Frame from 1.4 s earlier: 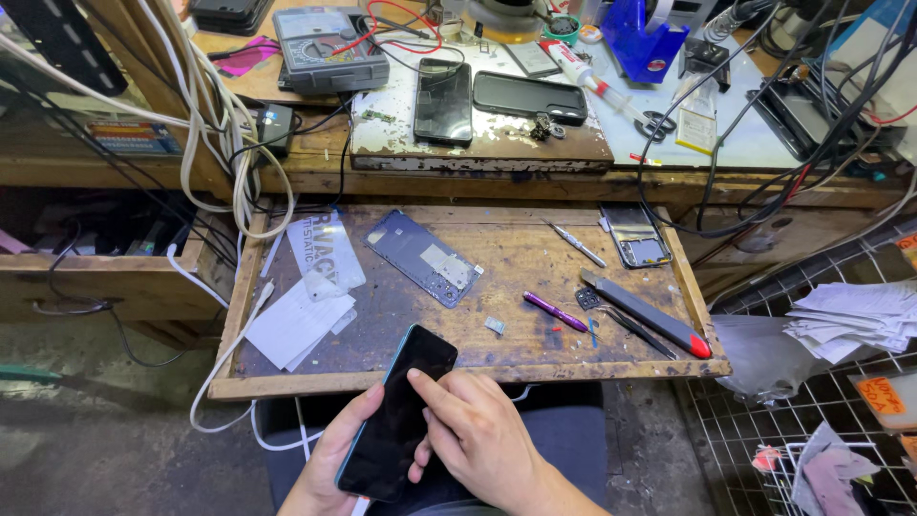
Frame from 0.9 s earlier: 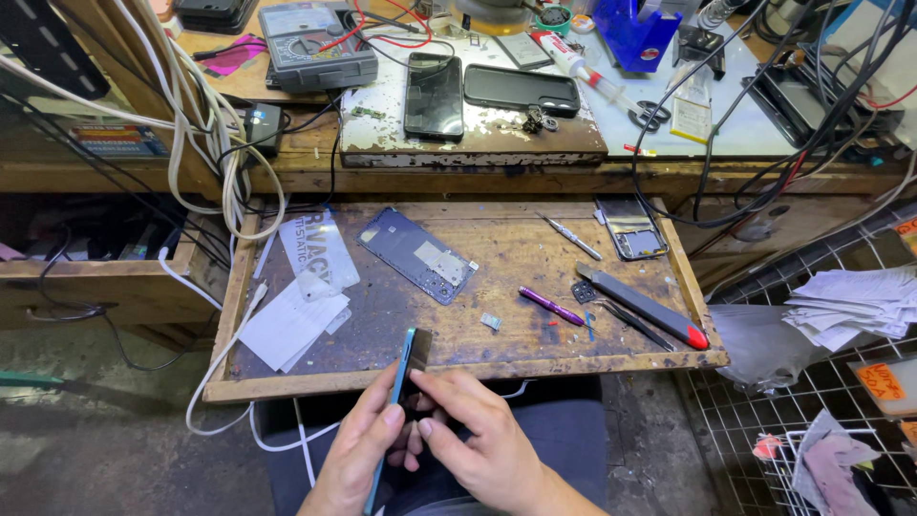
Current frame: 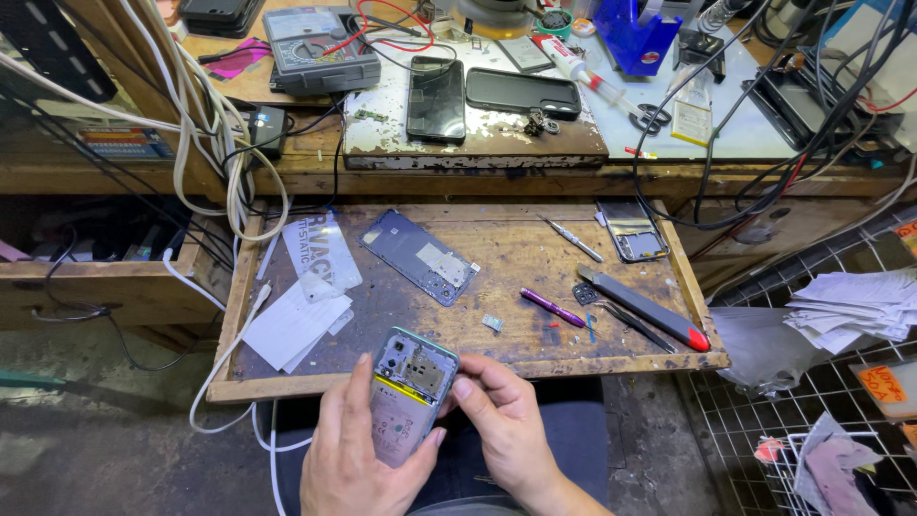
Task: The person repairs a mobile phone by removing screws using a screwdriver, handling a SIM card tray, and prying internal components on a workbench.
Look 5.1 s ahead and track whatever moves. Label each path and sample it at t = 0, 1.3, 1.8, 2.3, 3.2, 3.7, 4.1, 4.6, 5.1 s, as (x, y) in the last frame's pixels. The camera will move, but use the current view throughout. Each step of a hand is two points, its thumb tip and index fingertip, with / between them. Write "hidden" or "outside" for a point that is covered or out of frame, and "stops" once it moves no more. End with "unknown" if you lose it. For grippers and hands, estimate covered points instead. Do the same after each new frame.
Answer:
teal smartphone with back cover removed: (404, 406) (414, 413) (393, 417) (380, 418) stops
left hand: (437, 440)/(358, 354) (439, 450)/(418, 346) (425, 435)/(381, 333) (421, 429)/(366, 329) stops
right hand: (461, 385)/(446, 365) (456, 379)/(445, 378) (506, 338)/(506, 323) (499, 325)/(501, 319) stops

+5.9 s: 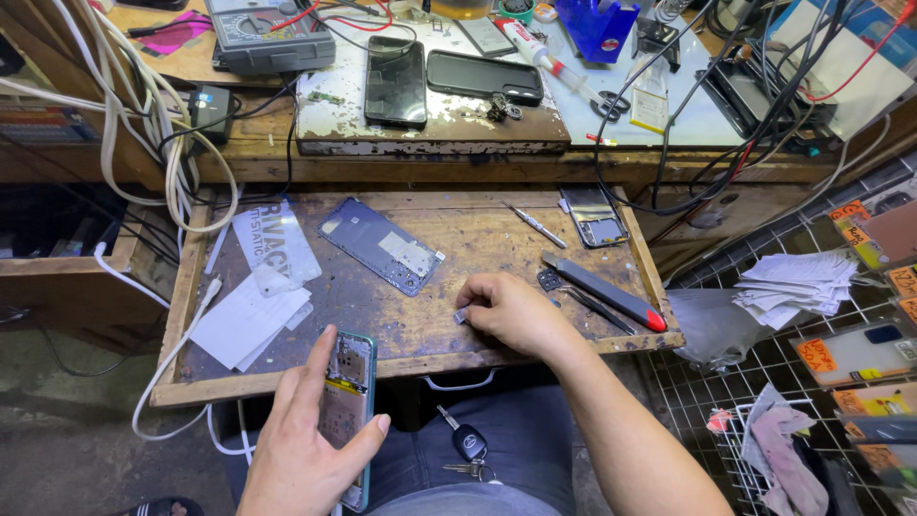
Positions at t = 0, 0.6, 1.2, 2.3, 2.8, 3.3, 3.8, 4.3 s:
teal smartphone with back cover removed: (344, 413) (358, 388) (382, 371) stops
small SIM card tray: (461, 315) (449, 318) (433, 321) (422, 325) stops
left hand: (386, 421)/(324, 321) (396, 391)/(325, 299) (424, 373)/(332, 295) (421, 379)/(344, 299) (415, 381)/(347, 299) (415, 384)/(345, 300) stops
right hand: (466, 315)/(463, 309) (471, 314)/(467, 312) (444, 317)/(441, 331) (427, 321)/(442, 336) (427, 325)/(423, 336) stops

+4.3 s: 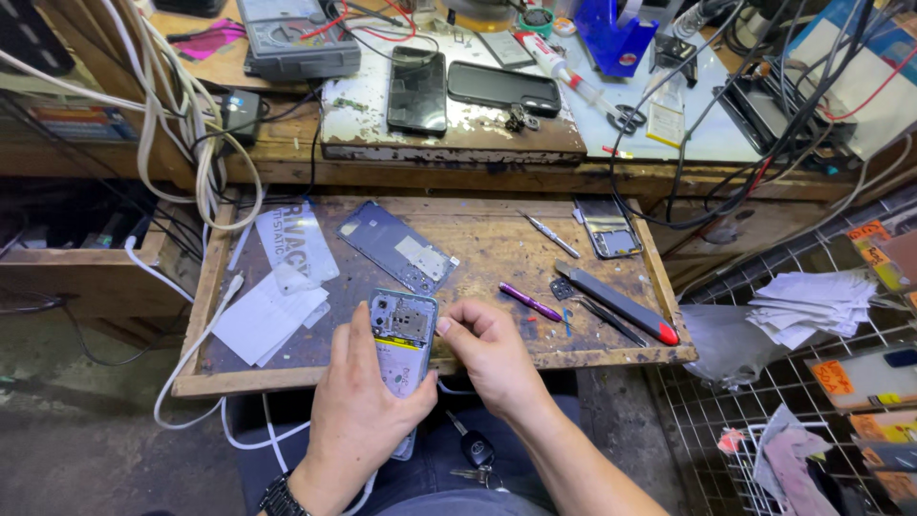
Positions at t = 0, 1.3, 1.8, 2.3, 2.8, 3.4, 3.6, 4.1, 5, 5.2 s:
teal smartphone with back cover removed: (398, 370) (374, 374) (375, 377) (392, 413) (395, 393) (396, 391) (393, 395) (395, 391) (397, 397) (415, 402)
left hand: (431, 378)/(359, 299) (411, 375)/(428, 342) (408, 381)/(426, 342) (404, 363)/(446, 391) (415, 355)/(438, 365) (414, 353)/(436, 367) (413, 355)/(434, 368) (413, 354)/(438, 365) (423, 372)/(443, 369) (438, 394)/(425, 336)
right hand: (439, 322)/(435, 332) (445, 340)/(450, 328) (446, 342)/(448, 331) (452, 334)/(454, 333) (455, 338)/(460, 333) (451, 330)/(455, 329) (456, 339)/(461, 331) (458, 332)/(455, 332) (467, 335)/(463, 328) (484, 334)/(476, 326)

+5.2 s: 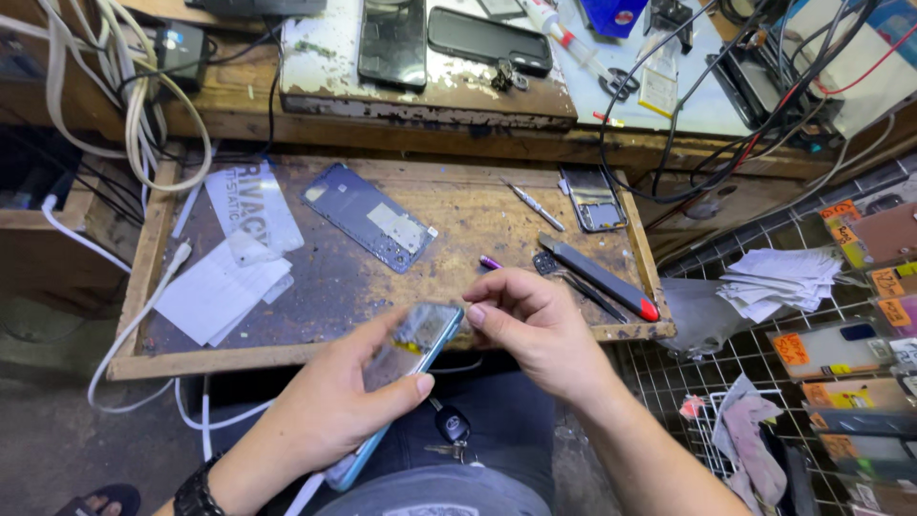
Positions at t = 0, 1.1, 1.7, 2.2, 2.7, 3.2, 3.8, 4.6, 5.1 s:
teal smartphone with back cover removed: (394, 387) (399, 357) (399, 357) (402, 352) (382, 365) (384, 381) stops
small SIM card tray: hidden (446, 318) hidden hidden (465, 309) (463, 319) (465, 322) (471, 322) (473, 321)
left hand: (420, 380)/(404, 314) (433, 372)/(362, 286) (434, 368)/(364, 284) (433, 364)/(364, 279) (419, 365)/(383, 281) (406, 374)/(406, 300) (421, 383)/(399, 303) stops
right hand: (471, 315)/(462, 306) (456, 318)/(447, 321) (449, 313)/(444, 322) (448, 312)/(443, 320) (479, 309)/(472, 309) (473, 335)/(472, 322) (475, 336)/(478, 319) (476, 322)/(472, 319) (479, 321)/(473, 311)

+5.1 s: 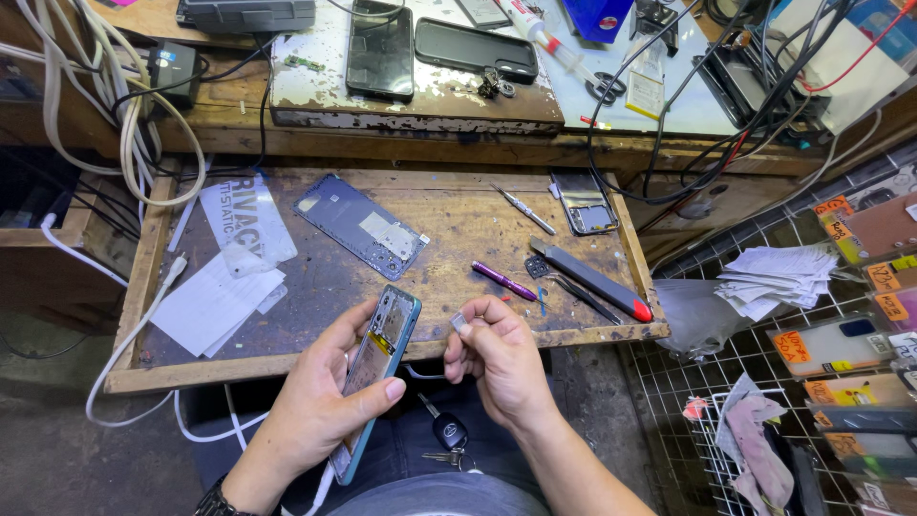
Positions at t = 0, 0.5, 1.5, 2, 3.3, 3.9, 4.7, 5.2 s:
small SIM card tray: (460, 322) (461, 326) (462, 326) (460, 326) (458, 325) (457, 327) (445, 344) (443, 346)
left hand: (402, 385)/(383, 304) (402, 386)/(385, 304) (398, 386)/(385, 305) (398, 385)/(382, 304) (398, 385)/(382, 304) (398, 385)/(384, 304) (414, 396)/(375, 306) (414, 396)/(360, 303)
right hand: (466, 323)/(460, 313) (462, 326)/(460, 315) (460, 327)/(459, 321) (458, 328)/(458, 319) (458, 325)/(457, 321) (454, 327)/(454, 328) (453, 351)/(446, 344) (450, 354)/(445, 351)

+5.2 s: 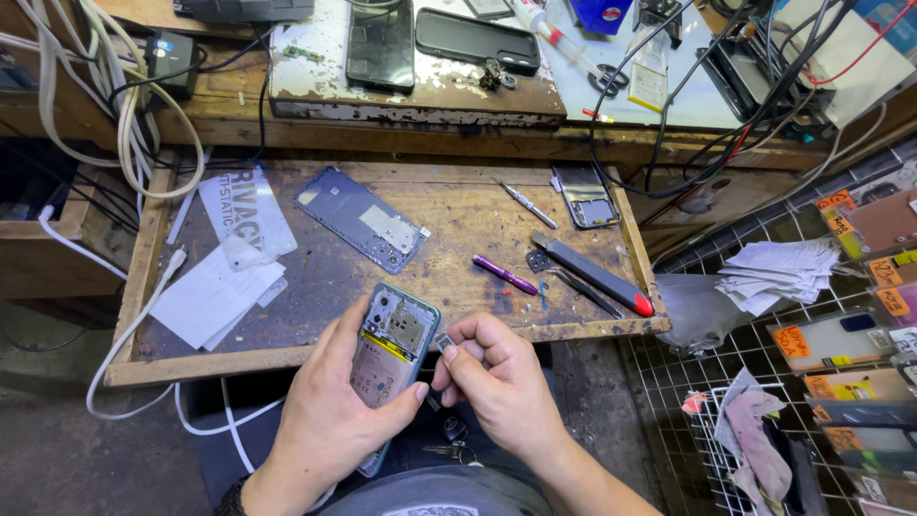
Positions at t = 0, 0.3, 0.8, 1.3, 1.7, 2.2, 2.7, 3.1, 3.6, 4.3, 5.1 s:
small SIM card tray: (444, 343) (443, 346) (440, 349) (443, 348) (446, 352) (438, 337) (430, 345) (426, 335) (427, 341) (440, 322) (430, 334)
left hand: (416, 393)/(362, 300) (414, 394)/(357, 300) (415, 396)/(355, 299) (416, 398)/(360, 305) (417, 400)/(365, 307) (419, 384)/(351, 298) (417, 382)/(348, 298) (416, 380)/(350, 295) (416, 381)/(349, 297) stops
right hand: (451, 351)/(446, 348) (450, 352)/(445, 349) (444, 354)/(439, 352) (443, 358)/(434, 325) (446, 358)/(426, 321) (443, 342)/(440, 339) (435, 343)/(437, 326) (431, 340)/(433, 329) (434, 344)/(434, 327) (449, 323)/(449, 338) (432, 327)/(439, 344)

